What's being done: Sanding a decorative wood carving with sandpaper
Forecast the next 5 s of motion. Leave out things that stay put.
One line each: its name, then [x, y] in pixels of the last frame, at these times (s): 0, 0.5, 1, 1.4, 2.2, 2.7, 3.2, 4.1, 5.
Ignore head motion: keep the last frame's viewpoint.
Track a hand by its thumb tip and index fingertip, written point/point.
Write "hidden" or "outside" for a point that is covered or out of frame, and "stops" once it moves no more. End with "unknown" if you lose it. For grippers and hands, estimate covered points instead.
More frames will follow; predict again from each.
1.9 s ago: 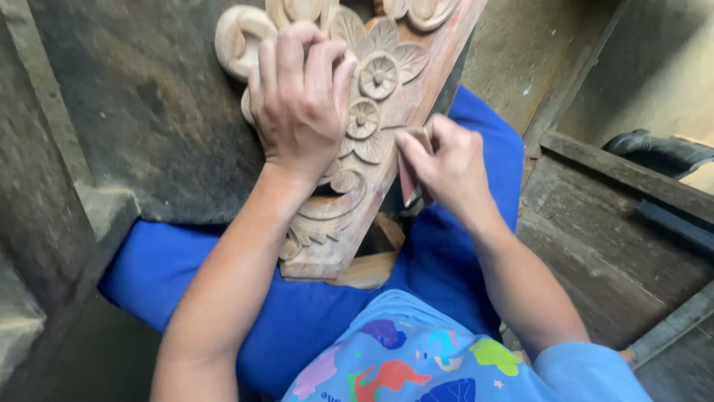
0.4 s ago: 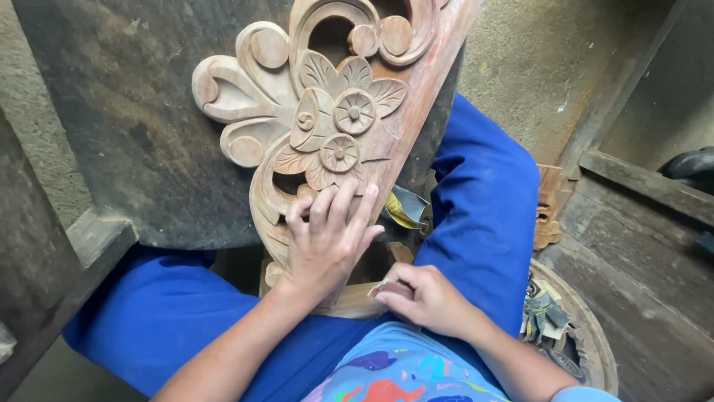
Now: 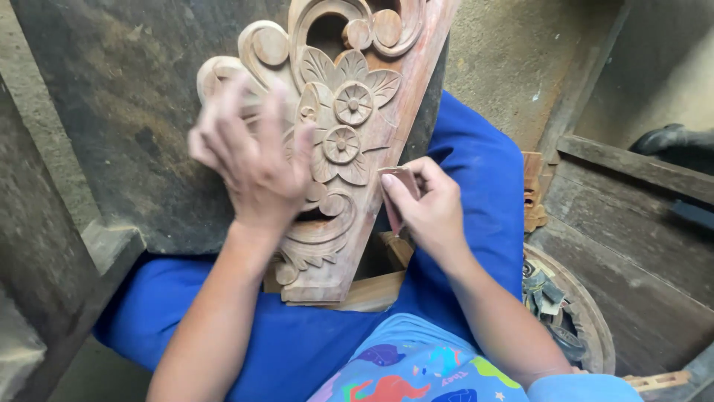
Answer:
reddish-brown folded sandpaper: [397, 195] [388, 192] [387, 192] [395, 175] [386, 187] [398, 187] [464, 170] [367, 213] [367, 202]
left hand: [309, 125]/[278, 91] [279, 94]/[233, 48] [281, 94]/[235, 49] [284, 94]/[239, 49] [285, 91]/[236, 44] [286, 91]/[237, 48] [272, 99]/[250, 69] [296, 190]/[277, 167] [284, 186]/[272, 167]
right hand: [387, 177]/[397, 182] [377, 174]/[392, 183] [378, 167]/[393, 178] [385, 151]/[402, 165] [379, 162]/[400, 177] [386, 162]/[401, 170] [454, 155]/[460, 150] [355, 200]/[374, 214] [358, 191]/[372, 204]

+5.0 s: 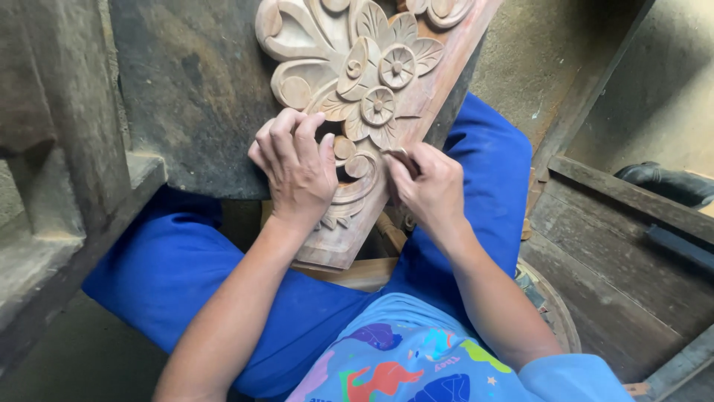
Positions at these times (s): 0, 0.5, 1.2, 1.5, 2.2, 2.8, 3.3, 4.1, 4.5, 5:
carved wooden floral panel: [375, 74] [375, 74] [375, 74] [375, 74] [375, 74] [375, 87] [356, 138] [360, 147] stops
reddish-brown folded sandpaper: [398, 168] [439, 181] [444, 148] [413, 137] [471, 87] [470, 122] [445, 138] [451, 155] stops
dark gray sandpaper with yellow backing: [417, 176] [417, 176] [417, 176] [417, 176] [417, 176] [417, 176] [417, 176] [389, 216] [390, 210] [385, 197]
left hand: [329, 134]/[320, 114] [373, 156]/[372, 140] [392, 169]/[378, 157] [386, 176]/[376, 161] [383, 177]/[368, 122] [388, 234]/[395, 214] [337, 258]/[336, 257] [414, 236]/[410, 223] [392, 221]/[369, 183] [383, 214]/[377, 198]
right hand: [390, 156]/[402, 170] [430, 169]/[435, 167] [434, 137]/[435, 134] [411, 138]/[409, 134] [460, 82]/[475, 96] [475, 117]/[493, 96] [444, 141]/[472, 115] [405, 251]/[399, 221] [402, 248]/[410, 243] [393, 217]/[400, 204]

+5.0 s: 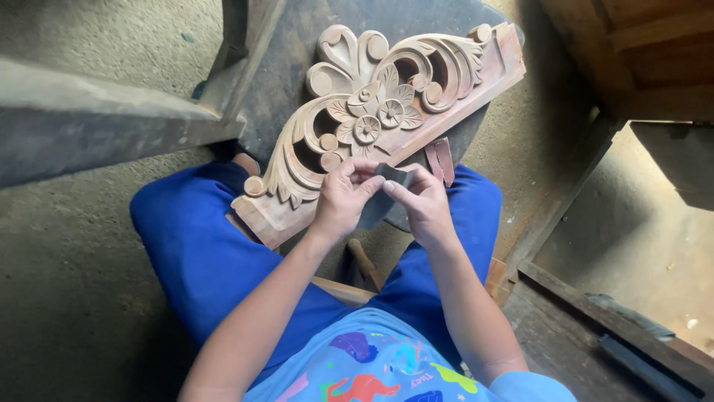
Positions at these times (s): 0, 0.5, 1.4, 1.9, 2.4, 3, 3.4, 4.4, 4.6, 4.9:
carved wooden floral panel: [371, 111] [371, 111] [369, 124] stops
dark gray sandpaper with yellow backing: [383, 192] [435, 169] [418, 32] [398, 128] [391, 115] [406, 111] [407, 113] [453, 136] [464, 131] [447, 119]
left hand: [380, 177]/[377, 165] [384, 105]/[392, 104] [338, 41]/[329, 28] [339, 39]/[330, 45] [339, 35]/[329, 44] [341, 39]/[329, 37] [343, 41]/[328, 32] [345, 35]/[332, 38] stops
right hand: [387, 185]/[395, 176] [428, 145]/[434, 141] [423, 10]/[436, 4] [367, 100]/[377, 95] [372, 101]/[374, 97] [375, 99]/[377, 99] [375, 98]/[380, 95] [432, 117]/[445, 111] [451, 105]/[457, 97] [431, 95]/[448, 92]

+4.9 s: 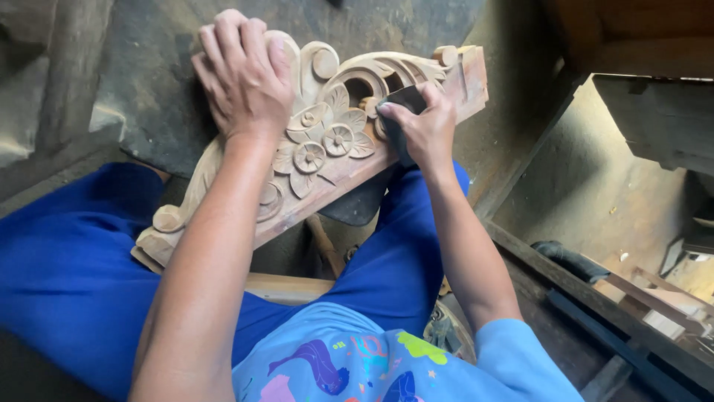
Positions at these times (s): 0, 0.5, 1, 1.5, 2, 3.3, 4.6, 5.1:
dark gray sandpaper with yellow backing: [402, 119] [398, 138] [395, 143] [402, 125] [396, 124] [407, 136] [473, 97] [397, 136]
right hand: [383, 104]/[402, 104] [383, 123]/[397, 117] [381, 125]/[412, 136] [391, 99]/[410, 109] [388, 98]/[405, 110] [396, 110]/[411, 118] [430, 95]/[422, 83] [388, 134]/[400, 120]

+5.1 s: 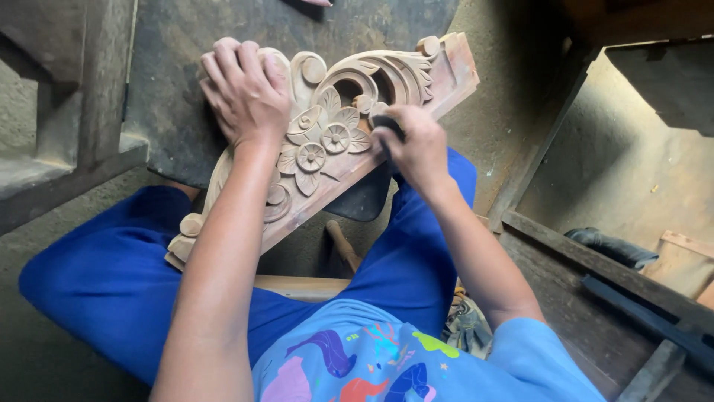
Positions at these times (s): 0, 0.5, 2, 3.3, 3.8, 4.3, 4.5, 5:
dark gray sandpaper with yellow backing: [385, 128] hidden [380, 134] [365, 144] [369, 146] [361, 133] [359, 134] [356, 139]
left hand: [270, 57]/[254, 58] [269, 55]/[254, 59] [272, 56]/[254, 61] [280, 34]/[269, 49] [280, 36]/[270, 49] stops
right hand: [376, 128]/[386, 114] [368, 117]/[378, 122] [374, 132]/[380, 132] [369, 140]/[355, 126] [372, 146]/[358, 131] [365, 136]/[362, 117] [366, 148]/[361, 125] [367, 162]/[362, 124]

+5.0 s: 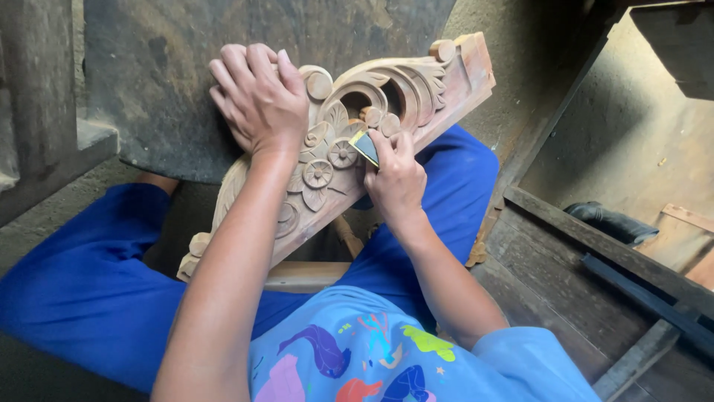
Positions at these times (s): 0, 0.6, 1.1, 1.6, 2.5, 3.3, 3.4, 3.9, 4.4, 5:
dark gray sandpaper with yellow backing: [366, 147] [375, 150] [374, 153] [374, 165] [399, 128] [433, 143] [390, 173] [380, 172] [397, 211] [387, 257]
left hand: [283, 55]/[271, 67] [282, 57]/[270, 69] [285, 58]/[273, 69] [282, 57]/[270, 69] [281, 61]/[269, 73] [282, 62]/[271, 72] [284, 61]/[272, 72] [286, 59]/[270, 67] [316, 103]/[311, 101] [389, 263]/[390, 237]
right hand: [378, 171]/[372, 132] [380, 163]/[375, 134] [390, 167]/[374, 139] [392, 159]/[379, 144] [409, 121]/[406, 119] [454, 145]/[430, 133] [395, 166]/[384, 157] [394, 180]/[387, 157] [394, 195]/[395, 200] [381, 255]/[384, 260]

